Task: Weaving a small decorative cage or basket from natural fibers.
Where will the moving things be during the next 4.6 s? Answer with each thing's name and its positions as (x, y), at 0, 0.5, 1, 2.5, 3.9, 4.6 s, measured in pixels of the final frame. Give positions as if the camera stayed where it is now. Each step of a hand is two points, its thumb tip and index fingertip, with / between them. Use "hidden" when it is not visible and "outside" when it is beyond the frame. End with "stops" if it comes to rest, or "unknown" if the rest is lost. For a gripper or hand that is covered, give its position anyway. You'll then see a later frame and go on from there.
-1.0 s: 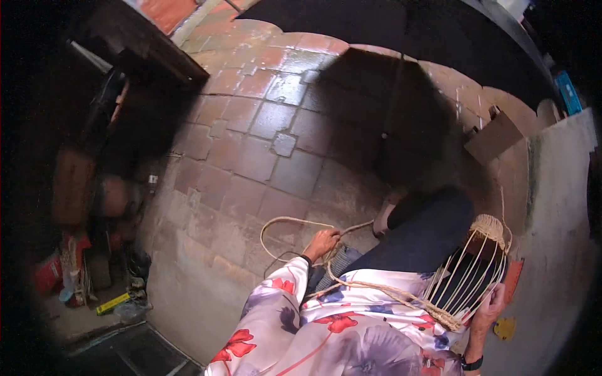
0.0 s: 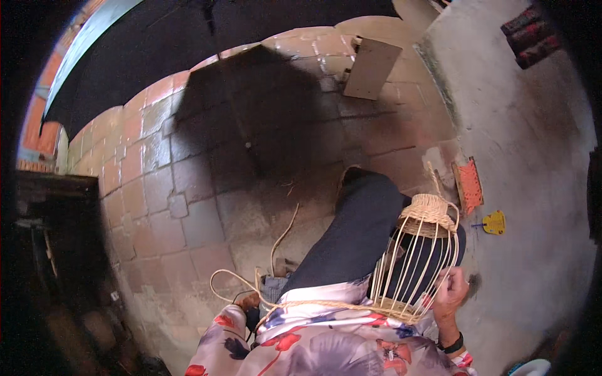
woven wicker cage: (417, 260) (407, 269) (383, 249) (345, 212) (347, 216) (356, 208)
twisted straw rope: (259, 296) (239, 291) (235, 287) (264, 296) stops
left hand: (261, 306)/(260, 305) (247, 297)/(246, 296) (237, 292)/(236, 288) (289, 317)/(270, 284) (289, 315)/(274, 281) (293, 311)/(274, 287)
right hand: (445, 276)/(443, 276) (431, 290)/(428, 289) (413, 267)/(411, 263) (391, 208)/(381, 185) (390, 211)/(381, 180) (404, 201)/(398, 200)

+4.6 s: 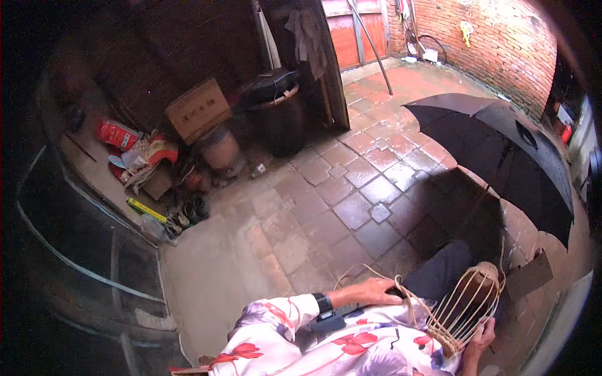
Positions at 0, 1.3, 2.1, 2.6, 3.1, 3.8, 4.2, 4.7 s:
woven wicker cage: (466, 306) (468, 347) (472, 343) (471, 344) (470, 344) (470, 338) stops
twisted straw rope: (400, 285) (417, 293) (420, 295) (420, 295) (419, 295) (410, 287) (409, 286) hidden
left hand: (400, 303)/(397, 290) (424, 317)/(421, 300) (427, 313)/(426, 306) (427, 314)/(424, 303) (425, 313)/(424, 304) (409, 300)/(412, 290) (411, 297)/(412, 286) unknown
right hand: (484, 326)/(481, 323) (471, 373)/(473, 368) (477, 369)/(478, 365) (475, 369)/(478, 364) (476, 368)/(477, 363) (471, 358)/(473, 356) stops

